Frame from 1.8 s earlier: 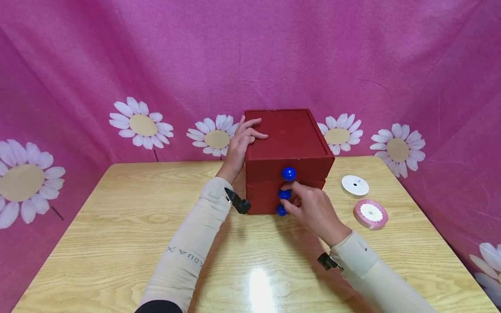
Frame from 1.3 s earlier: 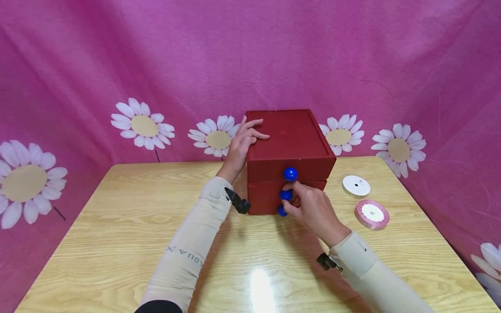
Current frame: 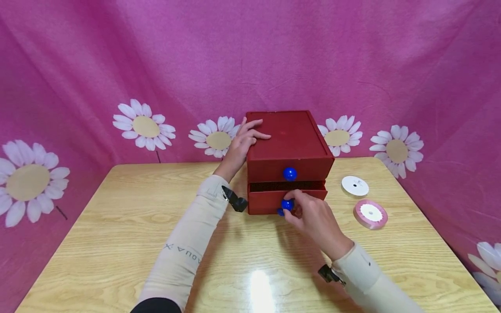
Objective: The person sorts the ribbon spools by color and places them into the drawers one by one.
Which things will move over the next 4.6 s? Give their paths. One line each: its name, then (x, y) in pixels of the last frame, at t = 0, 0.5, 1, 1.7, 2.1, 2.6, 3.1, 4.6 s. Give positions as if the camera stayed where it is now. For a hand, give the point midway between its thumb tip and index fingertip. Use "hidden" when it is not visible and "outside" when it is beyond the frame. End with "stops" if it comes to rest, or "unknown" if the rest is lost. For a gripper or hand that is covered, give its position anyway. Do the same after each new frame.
red middle drawer with blue knob: (280, 196) (283, 198) (285, 200) (287, 202) (288, 204) (289, 207) (290, 210) (292, 216)
right hand: (287, 205) (287, 211) (288, 215) (289, 221) (290, 223) (291, 228) (291, 235) (294, 249)

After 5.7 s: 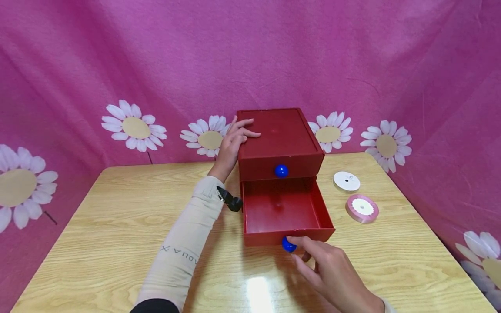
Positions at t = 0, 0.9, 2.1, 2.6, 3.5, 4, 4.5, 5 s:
right hand: (289, 248) (307, 252) (346, 220) (353, 211) (356, 205) stops

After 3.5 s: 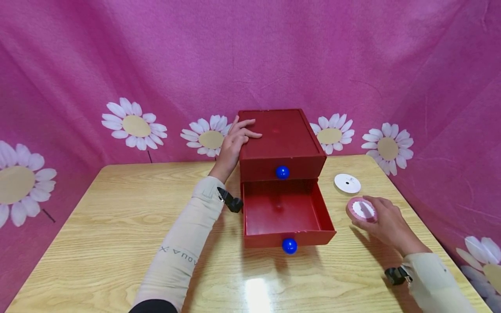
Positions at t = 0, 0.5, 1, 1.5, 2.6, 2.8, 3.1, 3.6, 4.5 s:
pink ribbon spool: (362, 210) (361, 209) (359, 209) (358, 210) (361, 207) (360, 205) (356, 200) (352, 193) (335, 187)
right hand: (356, 207) (354, 205) (353, 204) (353, 206) (355, 205) (353, 203) (351, 198) (346, 191) (329, 186)

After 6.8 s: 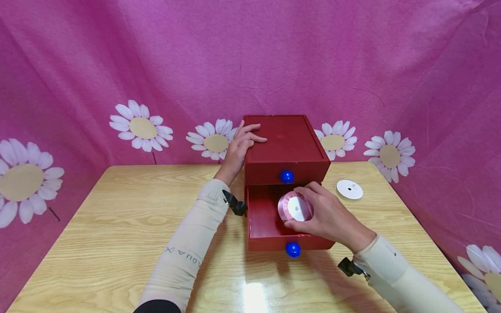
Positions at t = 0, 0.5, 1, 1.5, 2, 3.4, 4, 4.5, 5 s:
right hand: (291, 207) (287, 208) (284, 211) (284, 213) (284, 212) (288, 207) (294, 205) (303, 203) (307, 212)

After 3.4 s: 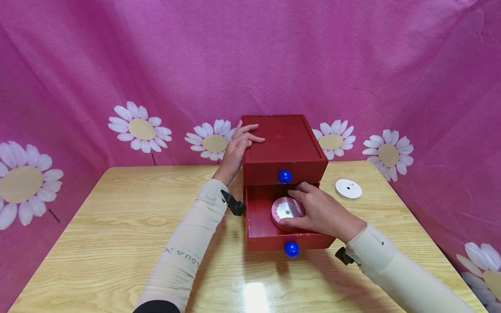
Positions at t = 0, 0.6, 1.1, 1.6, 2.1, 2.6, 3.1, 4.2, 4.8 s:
right hand: (286, 206) (292, 204) (300, 202) (305, 211) (306, 231) (298, 244) (290, 255) stops

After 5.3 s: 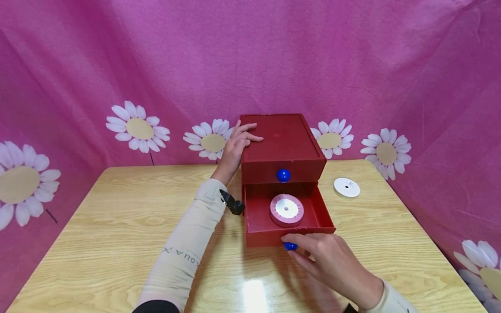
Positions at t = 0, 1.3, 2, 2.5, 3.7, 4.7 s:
red middle drawer with blue knob: (287, 217) (284, 214) (283, 213) (282, 210) (277, 199) (273, 194)
right hand: (287, 247) (284, 236) (283, 233) (282, 227) (279, 208) (278, 202)

